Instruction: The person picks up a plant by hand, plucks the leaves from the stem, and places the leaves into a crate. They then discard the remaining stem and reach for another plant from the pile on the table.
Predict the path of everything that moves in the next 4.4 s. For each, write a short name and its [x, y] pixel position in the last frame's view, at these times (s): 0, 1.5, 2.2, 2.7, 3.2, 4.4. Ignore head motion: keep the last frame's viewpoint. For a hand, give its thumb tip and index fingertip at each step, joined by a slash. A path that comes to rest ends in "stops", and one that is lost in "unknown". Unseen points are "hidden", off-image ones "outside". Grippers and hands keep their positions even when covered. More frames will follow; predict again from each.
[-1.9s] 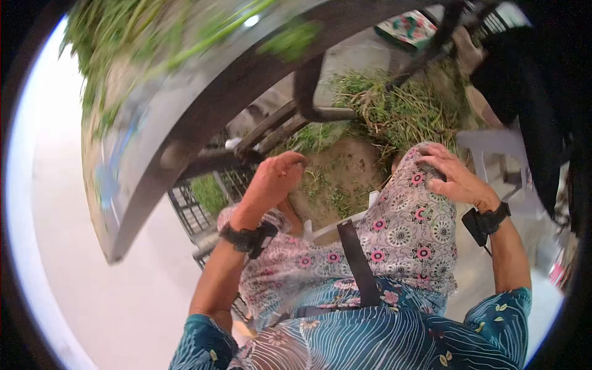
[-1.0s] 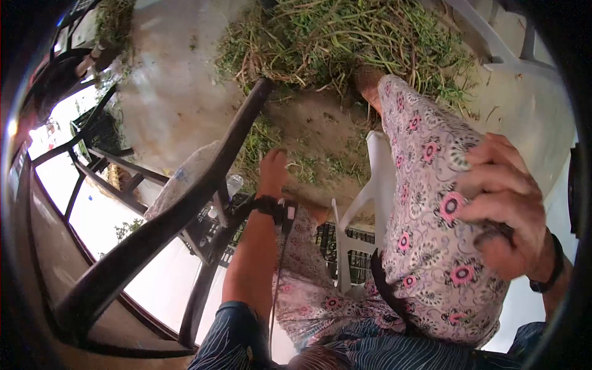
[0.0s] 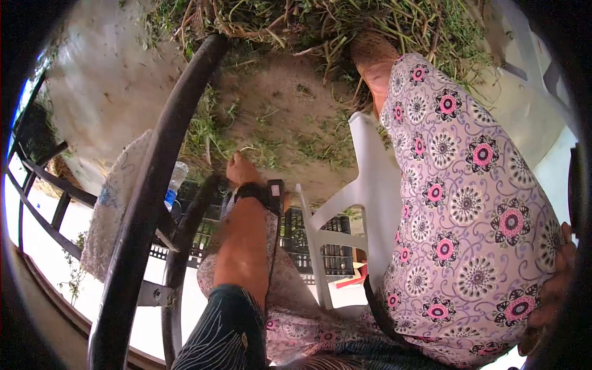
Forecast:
left hand: [236, 149]/[234, 150] outside outside outside outside outside

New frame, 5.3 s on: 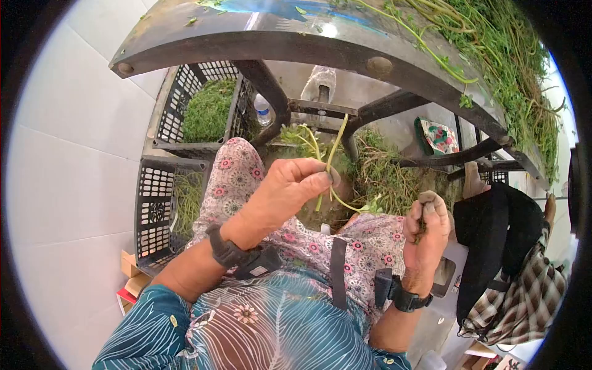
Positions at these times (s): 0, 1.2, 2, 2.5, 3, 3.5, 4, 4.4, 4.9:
short forked green plant stem: [328, 174] [361, 190] [361, 198] [358, 193] [359, 191] [363, 191] [361, 215] [353, 210] [355, 210]
handful of plucked green leaves: [422, 226] hidden hidden hidden hidden hidden [368, 220] [409, 235] [389, 207]
left hand: [329, 178]/[335, 182] [343, 204]/[338, 222] [340, 199]/[342, 194] [339, 195]/[341, 190] [336, 184]/[335, 184] [332, 187]/[335, 185] [350, 229]/[355, 222] [340, 221]/[348, 211] [336, 221]/[343, 207]
right hand: [422, 206]/[420, 198] [361, 208]/[356, 214] [395, 185]/[393, 189] [348, 200]/[348, 187] [353, 207]/[348, 200] [393, 204]/[388, 194] [376, 210]/[371, 202] [416, 209]/[414, 199] [377, 216]/[376, 203]

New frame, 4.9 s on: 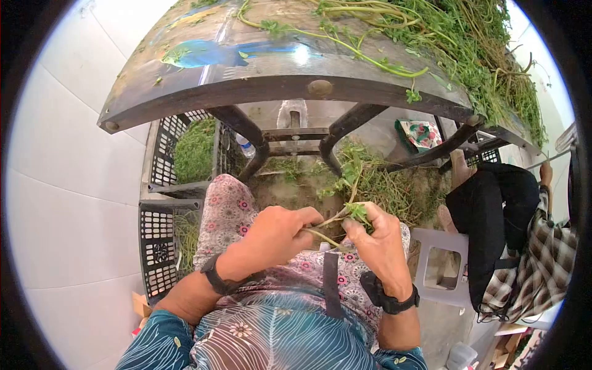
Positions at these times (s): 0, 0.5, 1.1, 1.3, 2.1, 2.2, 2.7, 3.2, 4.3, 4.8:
short forked green plant stem: [327, 223] [334, 218] [338, 220] [342, 220] [331, 193] [329, 192] [330, 204] [303, 179] [171, 222] hidden
handful of plucked green leaves: [359, 215] [410, 205] [391, 221] [388, 225] [397, 234] [401, 235] [354, 242] [415, 200] [334, 209] [207, 163]
left hand: [311, 236]/[316, 223] [314, 232]/[321, 221] [323, 236]/[324, 237] [324, 242]/[328, 239] [319, 202]/[327, 200] [315, 202]/[325, 201] [326, 218]/[334, 217] [306, 196]/[319, 192] [174, 225]/[179, 221] [185, 224]/[192, 222]
right hand: [348, 225]/[347, 213] [406, 201]/[409, 193] [375, 206]/[366, 196] [367, 213]/[365, 207] [390, 210]/[387, 205] [388, 217]/[388, 209] [352, 228]/[355, 212] [429, 197]/[417, 190] [335, 191]/[331, 186] [203, 154]/[204, 151]

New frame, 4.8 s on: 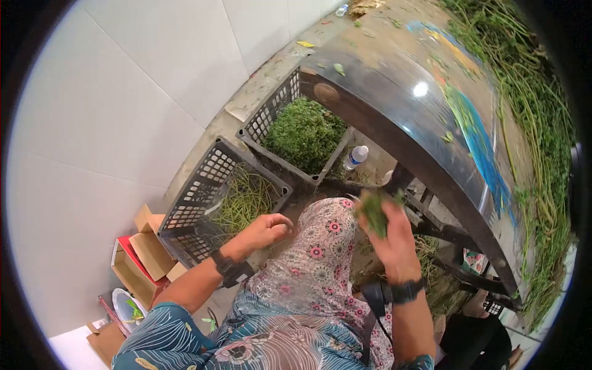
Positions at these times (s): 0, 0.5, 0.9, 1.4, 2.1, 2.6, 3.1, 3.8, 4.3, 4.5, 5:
long branching green plant stem: [523, 227] [523, 227] [523, 227] [526, 226] [556, 206] [521, 181] [514, 168] [517, 180] [533, 203] [531, 216] [503, 260]
left hand: [287, 228]/[292, 228] [279, 216]/[286, 215] [404, 183]/[414, 180] [511, 202]/[512, 204] [523, 215]/[518, 216] [529, 188]/[527, 177] [529, 191]/[523, 187] [526, 202]/[520, 201] [514, 235]/[513, 225] [528, 256]/[531, 241] [524, 288]/[522, 280]
right hand: [379, 203]/[376, 194] [382, 211]/[368, 205] [492, 276]/[491, 261] [536, 266]/[539, 259] unknown

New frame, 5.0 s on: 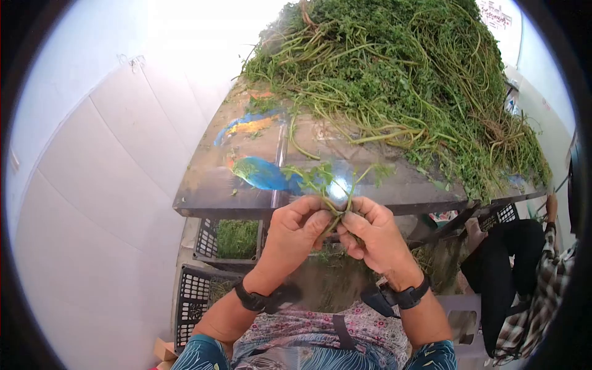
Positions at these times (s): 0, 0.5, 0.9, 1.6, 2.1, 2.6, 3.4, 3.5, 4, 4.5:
long branching green plant stem: [339, 211] [338, 235] [336, 247] [340, 261] [342, 265] [350, 280] [335, 283] [334, 283] [339, 274] [338, 277]
small bunch of plucked green leaves: hidden [382, 237] [374, 249] [363, 267] [360, 269] [365, 265] [372, 259] [375, 257] [368, 275] [362, 268]
left hand: [328, 213]/[333, 209] [338, 246]/[343, 241] [336, 266]/[329, 268] [333, 281]/[325, 281] [334, 285]/[326, 285] [337, 296]/[332, 294] [314, 296]/[309, 294] [313, 296]/[310, 292] [331, 283]/[331, 284] [328, 281]/[326, 281]
right hand: [345, 215]/[337, 210] [364, 237]/[363, 228] [349, 260]/[346, 251] [351, 271]/[349, 264] [356, 265]/[354, 259] [356, 272]/[349, 267] [367, 269]/[364, 263] [369, 269]/[366, 262] [360, 261]/[354, 258] [352, 276]/[346, 272]

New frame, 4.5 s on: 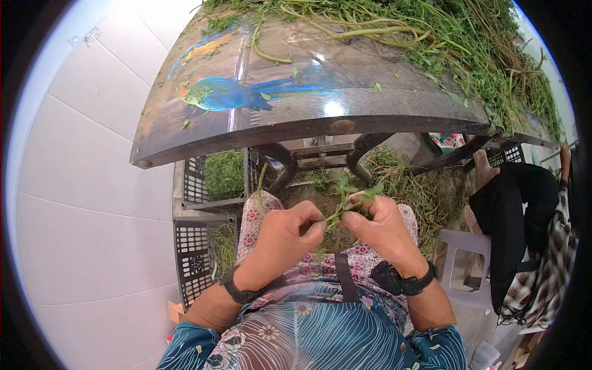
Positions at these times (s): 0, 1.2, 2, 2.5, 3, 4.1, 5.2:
long branching green plant stem: [331, 218] [336, 225] [334, 226] [333, 231] [318, 205] [319, 212] [322, 211]
small bunch of plucked green leaves: [363, 205] hidden [373, 220] [386, 208] [398, 197] [381, 194] [351, 221]
left hand: [317, 225]/[315, 225] [326, 231]/[324, 229] [321, 233]/[319, 229] [324, 235]/[323, 229] [308, 212]/[309, 209] [316, 222]/[313, 216] [324, 223]/[319, 222]
right hand: [349, 217]/[341, 210] [386, 190]/[386, 182] [369, 217]/[366, 210] [357, 227]/[349, 217] [401, 183]/[394, 179] [360, 189]/[356, 178] [338, 219]/[334, 209]

